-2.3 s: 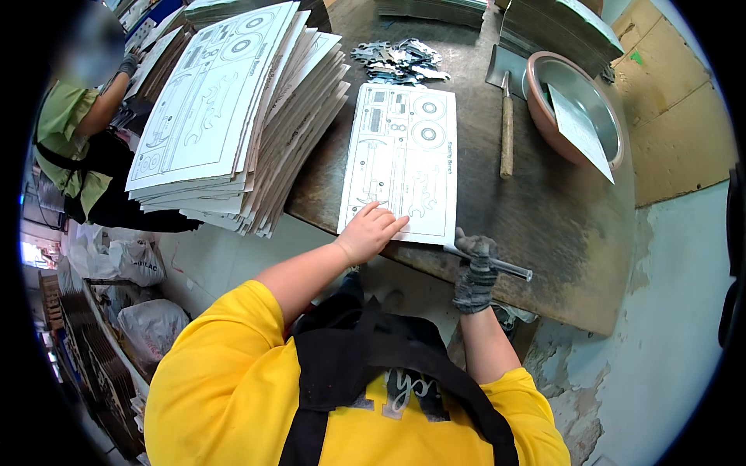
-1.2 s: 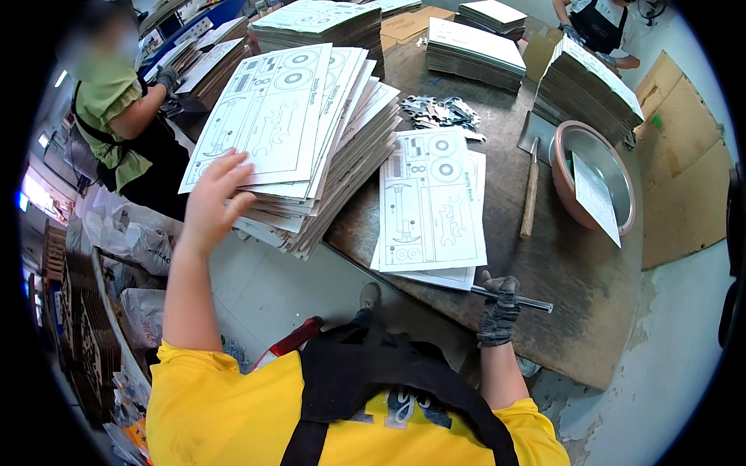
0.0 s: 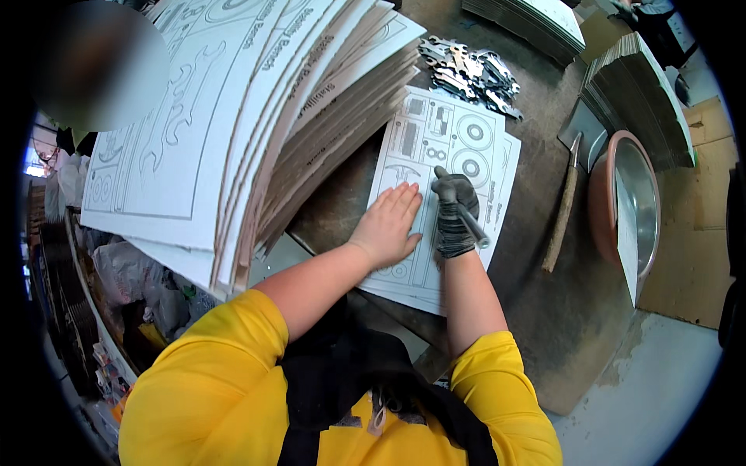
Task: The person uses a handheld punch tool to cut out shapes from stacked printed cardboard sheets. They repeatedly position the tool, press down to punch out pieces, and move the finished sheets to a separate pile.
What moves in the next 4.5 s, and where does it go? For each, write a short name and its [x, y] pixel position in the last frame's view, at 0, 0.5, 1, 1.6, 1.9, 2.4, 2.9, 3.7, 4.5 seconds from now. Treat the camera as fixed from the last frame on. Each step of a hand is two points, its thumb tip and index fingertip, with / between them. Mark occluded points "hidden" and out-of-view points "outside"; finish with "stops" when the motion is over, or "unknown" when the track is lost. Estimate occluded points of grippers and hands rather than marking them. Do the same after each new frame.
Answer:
metal rod punch tool: [465, 217] [423, 337] [499, 375] [503, 368] [499, 327] [481, 220] [411, 333] [489, 355] [491, 360]
white printed cardboard sheet: [434, 186] [434, 186] [435, 222] [167, 51] [180, 94] [180, 94] [180, 94] [180, 94] hidden
white printed cardboard sheet: hidden hidden hidden [440, 204] [440, 204] [440, 204] [440, 204] [441, 212] [160, 43]
left hand: [416, 234]/[417, 195] [416, 227]/[417, 192] [404, 302]/[429, 291] [100, 207]/[114, 168] [318, 313]/[348, 313] [412, 249]/[424, 221] [409, 241]/[422, 217] [401, 292]/[424, 282] [89, 236]/[77, 204]
right hand: [441, 185]/[439, 186] [422, 295]/[413, 289] [501, 352]/[491, 359] [509, 347]/[495, 352] [501, 303]/[488, 307] [469, 190]/[459, 195] [405, 294]/[409, 271] [492, 336]/[478, 339] [499, 342]/[485, 349]

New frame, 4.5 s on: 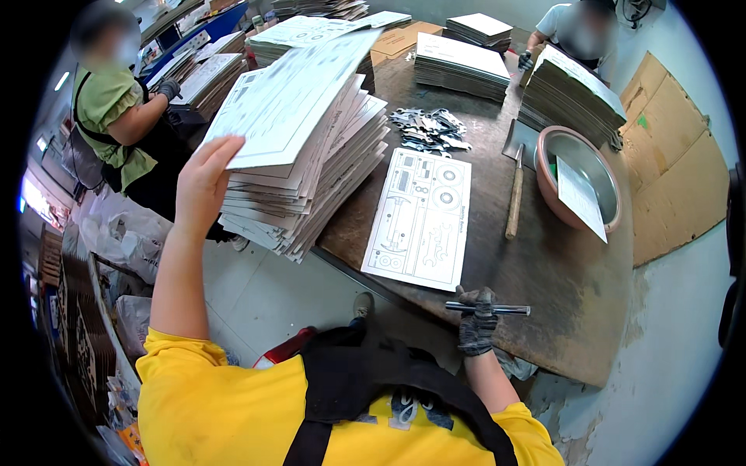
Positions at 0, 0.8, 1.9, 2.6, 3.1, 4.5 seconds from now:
metal rod punch tool: [487, 309] [456, 210] [470, 307] [508, 318] [479, 271] [450, 290]
white printed cardboard sheet: [291, 99] [278, 127] [278, 127] [278, 127] hidden hidden
white printed cardboard sheet: [420, 217] [420, 217] [424, 217] [417, 165] [278, 129] [278, 129]
left hand: [232, 167]/[247, 141] [410, 251]/[412, 229] [404, 281]/[420, 261] [329, 184]/[342, 154] [321, 251]/[330, 227] [403, 257]/[412, 236]
right hand: [487, 289]/[480, 301] [455, 194]/[446, 206] [461, 286]/[453, 295] [509, 300]/[499, 309] [477, 251]/[470, 263] [444, 271]/[436, 281]

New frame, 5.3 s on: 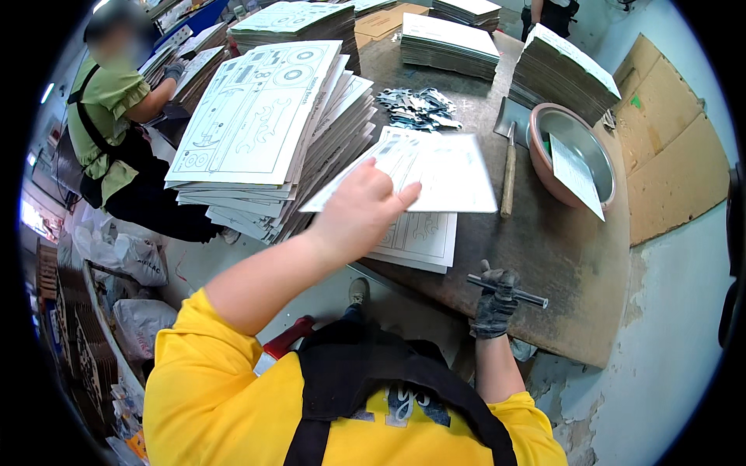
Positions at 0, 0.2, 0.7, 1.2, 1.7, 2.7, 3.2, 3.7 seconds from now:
metal rod punch tool: [507, 291] [508, 286] [463, 235] [436, 195] [401, 294] [498, 295] [479, 267] [443, 195]
white printed cardboard sheet: [410, 177] [355, 108] [252, 113] [252, 113] [252, 113] [252, 113] hidden hidden
white printed cardboard sheet: [414, 231] [414, 231] [414, 231] [414, 231] [414, 231] [467, 146] [248, 110] [248, 110]
left hand: [379, 204]/[406, 190] [261, 155]/[287, 121] [367, 248]/[377, 222] [396, 232]/[397, 207] [393, 228]/[397, 205] [395, 177]/[414, 154] [233, 199]/[237, 173] [397, 238]/[397, 214]
right hand: [508, 272]/[500, 281] [509, 268]/[501, 278] [461, 217]/[453, 228] [426, 178]/[421, 185] [384, 270]/[391, 266] [494, 273]/[488, 283] [476, 246]/[470, 259] [437, 178]/[429, 188]

